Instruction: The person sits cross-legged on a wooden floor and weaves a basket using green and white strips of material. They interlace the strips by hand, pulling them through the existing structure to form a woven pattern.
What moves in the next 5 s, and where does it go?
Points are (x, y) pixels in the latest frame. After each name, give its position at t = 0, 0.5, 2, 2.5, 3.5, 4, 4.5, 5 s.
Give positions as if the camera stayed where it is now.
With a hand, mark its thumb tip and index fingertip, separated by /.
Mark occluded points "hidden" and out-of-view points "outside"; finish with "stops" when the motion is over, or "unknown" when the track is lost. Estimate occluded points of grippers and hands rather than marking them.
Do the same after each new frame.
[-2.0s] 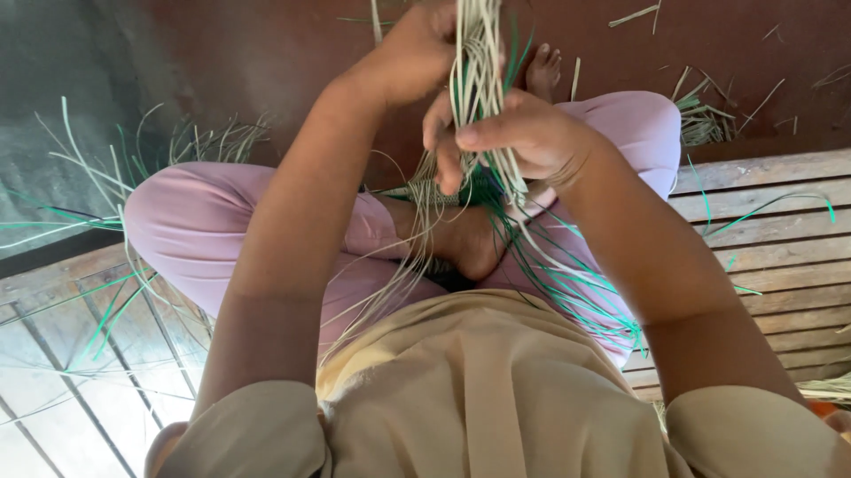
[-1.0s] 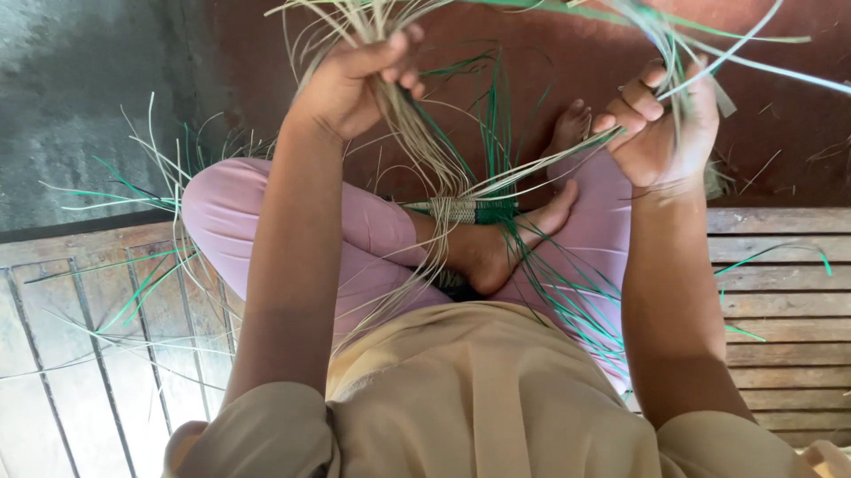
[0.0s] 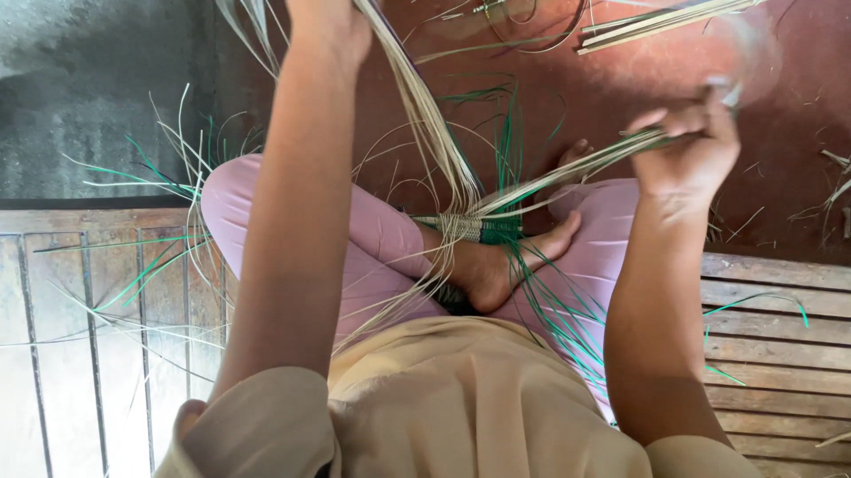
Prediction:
green and white woven basket piece with loose strips: (479, 228) (480, 220) (495, 230) (495, 227) (498, 228) stops
right hand: (707, 96)/(705, 97) (557, 141)/(542, 149) (505, 238)/(517, 220) (517, 223)/(518, 217) (513, 172)/(503, 182) (504, 195)/(511, 197) (523, 187)/(527, 187) (510, 206)/(510, 212)

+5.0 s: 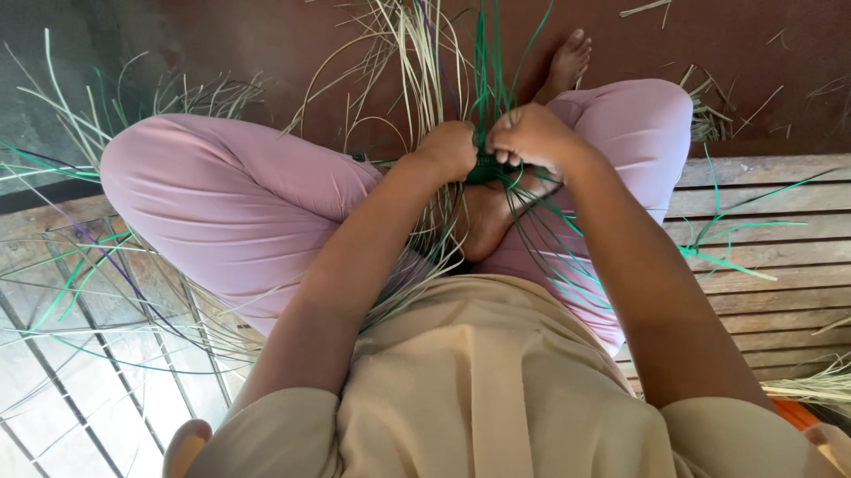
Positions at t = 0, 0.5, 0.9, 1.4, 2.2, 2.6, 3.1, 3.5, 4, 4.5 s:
left hand: (479, 147)/(470, 146) (476, 150)/(466, 120) (475, 142)/(467, 126) (479, 142)/(472, 124) (482, 146)/(470, 136) (483, 145)/(475, 153) (489, 151)/(478, 143) (486, 150)/(473, 162) (481, 149)/(476, 154) (476, 143)/(473, 136)
right hand: (488, 138)/(488, 145) (486, 122)/(493, 123) (487, 117)/(498, 120) (516, 86)/(521, 92) (505, 113)/(521, 69) (533, 122)/(524, 82) (538, 130)/(536, 141) (499, 164)/(509, 168) (490, 145)/(489, 132) (490, 160)/(512, 159)

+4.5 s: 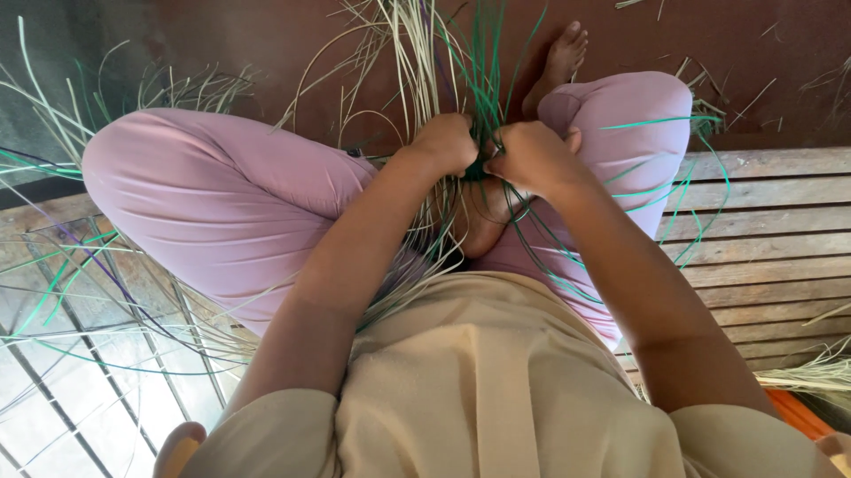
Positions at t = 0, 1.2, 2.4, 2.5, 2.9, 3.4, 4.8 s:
left hand: (470, 144)/(467, 137) (477, 148)/(461, 124) (472, 143)/(465, 161) (482, 149)/(466, 151) (478, 152)/(471, 138) (478, 143)/(461, 122) (486, 149)/(471, 158)
right hand: (485, 163)/(507, 161) (483, 123)/(504, 117) (492, 119)/(495, 107) (491, 85)/(509, 79) (483, 124)/(499, 123) (498, 100)/(512, 109) (494, 156)/(508, 158)

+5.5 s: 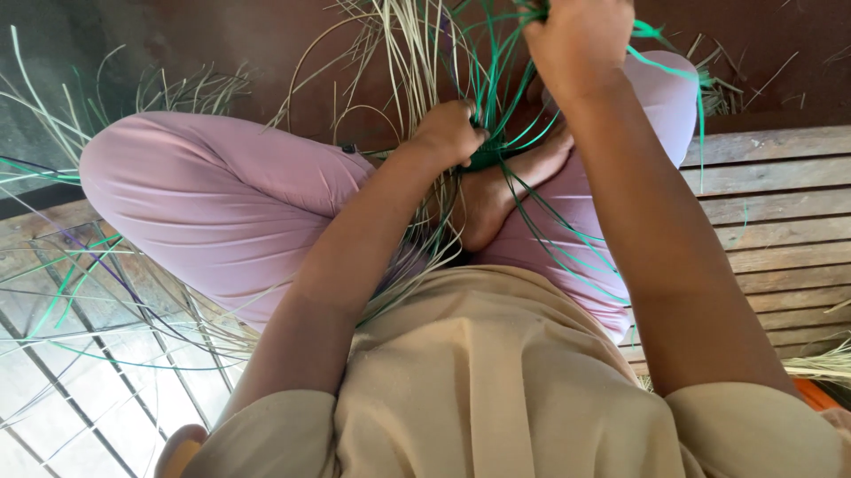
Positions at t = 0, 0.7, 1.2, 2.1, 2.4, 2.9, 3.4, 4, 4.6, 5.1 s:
left hand: (486, 134)/(472, 108) (484, 127)/(469, 131) (482, 133)/(471, 147) (477, 135)/(473, 152) (474, 138)/(475, 156) (476, 135)/(470, 159) (490, 137)/(470, 127) (488, 132)/(480, 145) (479, 144)/(472, 154) (478, 137)/(472, 160)
right hand: (535, 3)/(553, 0) (491, 112)/(509, 108) (496, 143)/(514, 137) (489, 152)/(513, 147) (499, 152)/(511, 144) (510, 125)/(514, 119) (498, 114)/(523, 105) (491, 135)/(513, 127) (492, 152)/(511, 148) (526, 114)/(522, 117)

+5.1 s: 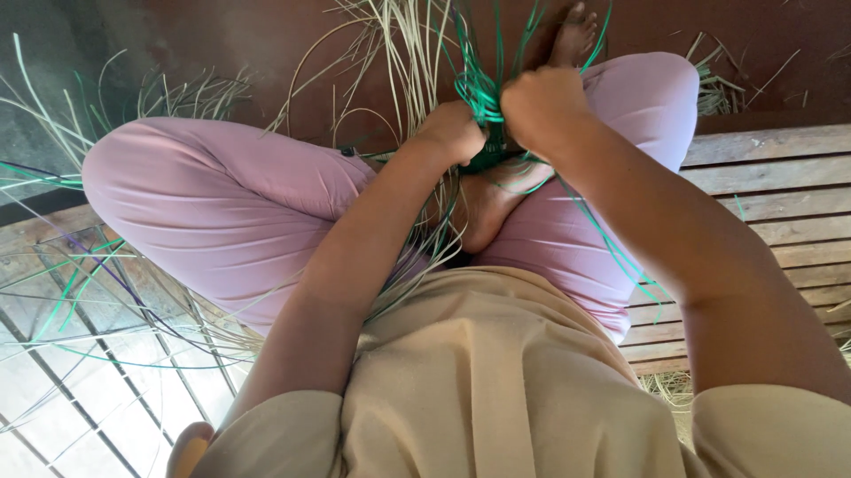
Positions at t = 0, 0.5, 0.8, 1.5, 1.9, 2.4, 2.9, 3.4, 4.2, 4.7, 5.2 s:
left hand: (477, 135)/(471, 158) (496, 135)/(474, 127) (488, 124)/(473, 116) (494, 133)/(486, 133) (487, 135)/(483, 131) (499, 137)/(474, 132) (497, 125)/(483, 133) (494, 141)/(484, 132) (496, 138)/(487, 133) (492, 128)/(480, 135) (493, 135)/(480, 141)
right hand: (525, 112)/(522, 114) (505, 92)/(531, 81) (495, 111)/(509, 104) (505, 116)/(532, 107) (495, 151)/(520, 148) (535, 27)/(542, 18) (494, 124)/(506, 112) (513, 114)/(516, 97) (500, 116)/(512, 111) (497, 123)/(507, 115) (518, 102)/(534, 107)

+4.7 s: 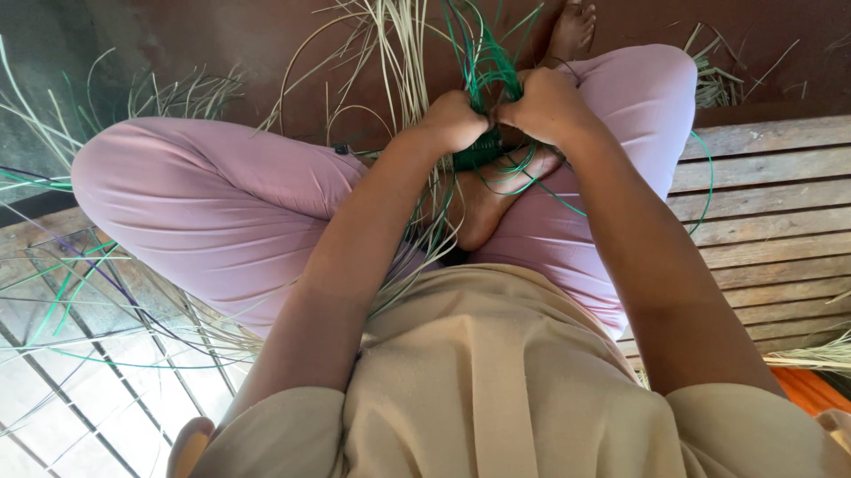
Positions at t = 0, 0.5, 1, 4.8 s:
green and white woven basket piece with loose strips: (472, 151) (474, 153) (477, 152) (441, 145)
left hand: (488, 120)/(476, 127) (490, 127)/(476, 134) (488, 126)/(476, 130) outside
right hand: (493, 115)/(503, 107) (514, 93)/(530, 97) (506, 143)/(524, 145) outside

